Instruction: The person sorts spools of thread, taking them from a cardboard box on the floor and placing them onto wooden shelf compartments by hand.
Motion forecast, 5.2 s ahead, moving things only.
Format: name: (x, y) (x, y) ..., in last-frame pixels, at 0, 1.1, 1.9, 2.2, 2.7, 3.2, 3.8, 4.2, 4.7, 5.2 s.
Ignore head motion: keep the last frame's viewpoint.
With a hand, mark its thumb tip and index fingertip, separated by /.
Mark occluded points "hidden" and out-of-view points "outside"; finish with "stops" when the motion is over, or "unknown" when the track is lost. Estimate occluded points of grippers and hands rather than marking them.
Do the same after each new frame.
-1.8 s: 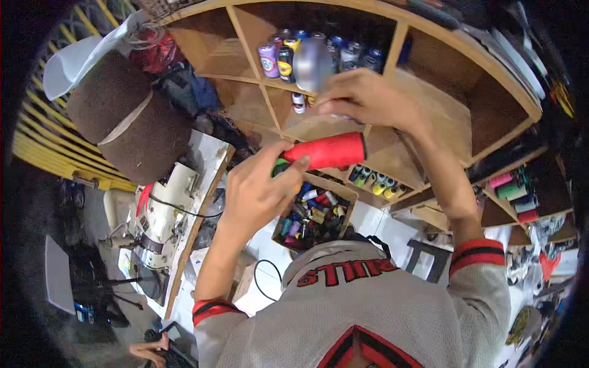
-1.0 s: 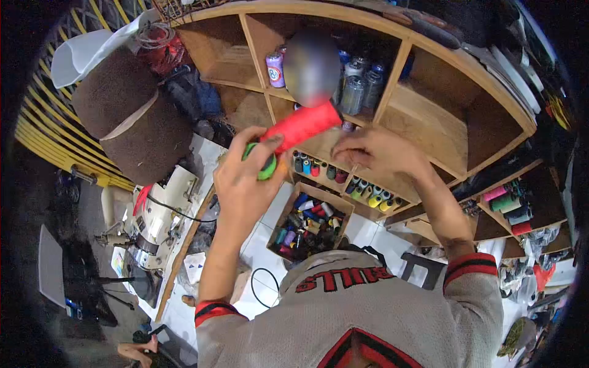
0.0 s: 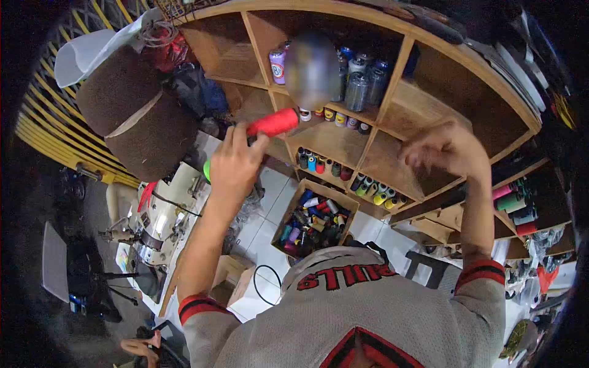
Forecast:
bright red thread spool: (273, 123) (280, 173) (202, 187) (237, 109) (252, 105) (276, 121) (330, 149) (329, 150) (319, 160) (293, 216)
lime green thread spool: (209, 170) (222, 197) (275, 244) (260, 191) (308, 189) (453, 102) (424, 69) stops
left hand: (254, 148)/(258, 138) (263, 187)/(268, 182) (234, 229)/(243, 179) (248, 153)/(235, 133) (272, 140)/(246, 123) (288, 146)/(269, 133) (334, 172)/(317, 157) (322, 177)/(309, 161) (297, 182)/(298, 164) (273, 231)/(275, 207)
right hand: (415, 159)/(411, 157) (529, 72)/(510, 51) (487, 69)/(478, 66) (404, 150)/(402, 128) (327, 224)/(324, 193) (438, 105)/(443, 100) (411, 76)/(420, 74) (407, 84)/(408, 81) (311, 200)/(301, 180) (319, 183)/(314, 180)

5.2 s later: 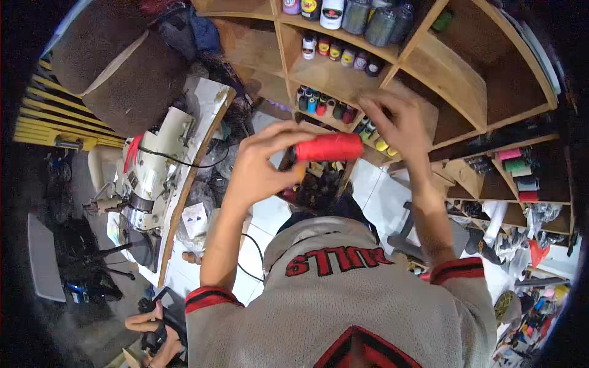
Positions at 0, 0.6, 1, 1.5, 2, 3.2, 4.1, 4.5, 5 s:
bright red thread spool: (329, 147) (289, 110) (290, 122) (308, 116) (353, 157) (453, 30) hidden hidden hidden
left hand: (302, 166)/(306, 136) (272, 144)/(260, 115) (275, 149)/(269, 120) (288, 142)/(277, 116) (330, 170)/(359, 153) (387, 141)/(382, 119) (317, 186)/(316, 188) (314, 187)/(313, 187) (325, 187)/(326, 187)
right hand: (362, 108)/(354, 105) (333, 152)/(325, 145) (333, 155)/(317, 150) (335, 159)/(325, 150) (362, 191)/(344, 165) (445, 39)/(450, 39) (312, 169)/(316, 165) (316, 186)/(315, 185) (332, 171)/(332, 170)

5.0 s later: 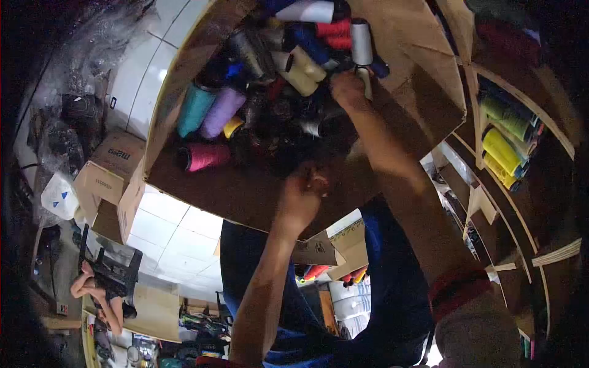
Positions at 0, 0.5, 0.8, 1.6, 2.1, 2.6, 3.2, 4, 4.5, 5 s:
bunch of small thread spools: hidden hidden hidden hidden hidden hidden (304, 168) outside outside outside
left hand: (318, 178)/(320, 171) (286, 154)/(287, 153) (285, 158)/(270, 146) (283, 153)/(272, 144) (286, 152)/(275, 143) (279, 147)/(271, 141) (325, 179)/(312, 160) outside outside outside
right hand: (336, 86)/(338, 82) (338, 110)/(339, 106) (293, 177)/(290, 175) (306, 125)/(309, 127) (305, 121)/(308, 120) (318, 145)/(322, 131) (300, 200)/(301, 183) outside outside unknown

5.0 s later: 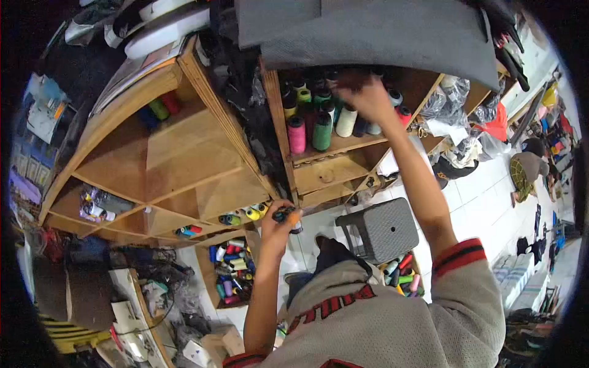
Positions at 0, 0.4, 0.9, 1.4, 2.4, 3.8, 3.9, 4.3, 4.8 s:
bunch of small thread spools: (286, 217) (286, 201) (283, 204) (284, 208) (203, 237) (186, 245) (187, 243) (213, 233) (241, 194)
cream thread spool: hidden hidden hidden hidden (156, 174) (181, 98) stops
dark pink thread spool: hidden hidden hidden hidden (176, 171) (196, 91) (193, 91) stops
left hand: (301, 212)/(292, 206) (298, 194)/(292, 191) (294, 196)/(287, 194) (293, 201)/(287, 199) (208, 229)/(206, 227) (189, 236)/(186, 235) (191, 235)/(188, 234) (220, 227)/(219, 225) (254, 190)/(249, 188)
right hand: (340, 91)/(338, 82) (349, 61)/(347, 56) (351, 57)/(350, 51) (366, 49)/(366, 43) (167, 159)/(175, 141) (184, 89)/(187, 80) (185, 91)/(190, 82) (182, 165)/(178, 157) (323, 128)/(336, 113)

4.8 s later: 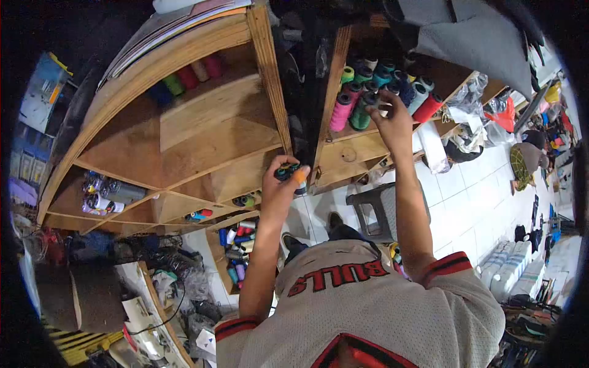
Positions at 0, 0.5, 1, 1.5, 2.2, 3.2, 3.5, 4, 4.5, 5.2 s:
bunch of small thread spools: (290, 173) (333, 172) (353, 178) (339, 149) (331, 148) stops
bright pink thread spool: (341, 112) (341, 112) (341, 112) (341, 112) (341, 112) (349, 128) (224, 164) (175, 201) (174, 190) (217, 90)
dark green thread spool: (362, 112) (362, 112) (362, 112) (362, 112) (362, 112) (368, 128) (276, 154) (232, 64) (240, 66) hidden
left hand: (306, 169)/(298, 166) (330, 179)/(308, 164) (323, 163)/(317, 166) (276, 228)/(267, 223) (280, 217)/(275, 212) (354, 137)/(340, 113) (233, 165)/(181, 158) (178, 204)/(143, 203) (181, 191)/(149, 186) (223, 111)/(212, 100)
right hand: (371, 107)/(382, 94) (328, 175)/(313, 173) (336, 177)/(332, 174) (327, 154)/(328, 157) (332, 156)/(336, 158) (357, 138)/(372, 127) (275, 168)/(285, 145) (220, 58)/(226, 43) (231, 55)/(234, 42) (218, 108)/(226, 87)

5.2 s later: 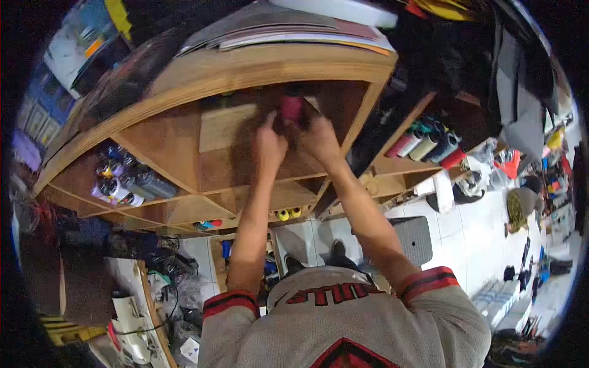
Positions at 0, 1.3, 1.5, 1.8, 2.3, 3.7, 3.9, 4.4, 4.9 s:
bright pink thread spool: (292, 106) hidden hidden hidden (298, 84) hidden hidden hidden hidden
maroon thread spool: (399, 145) (399, 144) (405, 144) (415, 185) (242, 191) (226, 105) (224, 97) (226, 99) hidden
white thread spool: (410, 145) (408, 141) (415, 157) (425, 183) (261, 166) (204, 103) stops
left hand: (287, 128)/(276, 113) (358, 154)/(350, 144) (399, 179)/(395, 165) (415, 196)/(412, 164) (270, 195)/(249, 185) (217, 151)/(182, 143) (230, 173)/(196, 164) (279, 183)/(274, 174) (437, 162)/(436, 138)
right hand: (289, 124)/(299, 105) (406, 141)/(419, 124) (408, 147)/(419, 132) (423, 187)/(430, 165) (275, 198)/(270, 173) (222, 115)/(230, 97) (220, 99)/(225, 79) (256, 144)/(256, 134) (455, 151)/(472, 143)

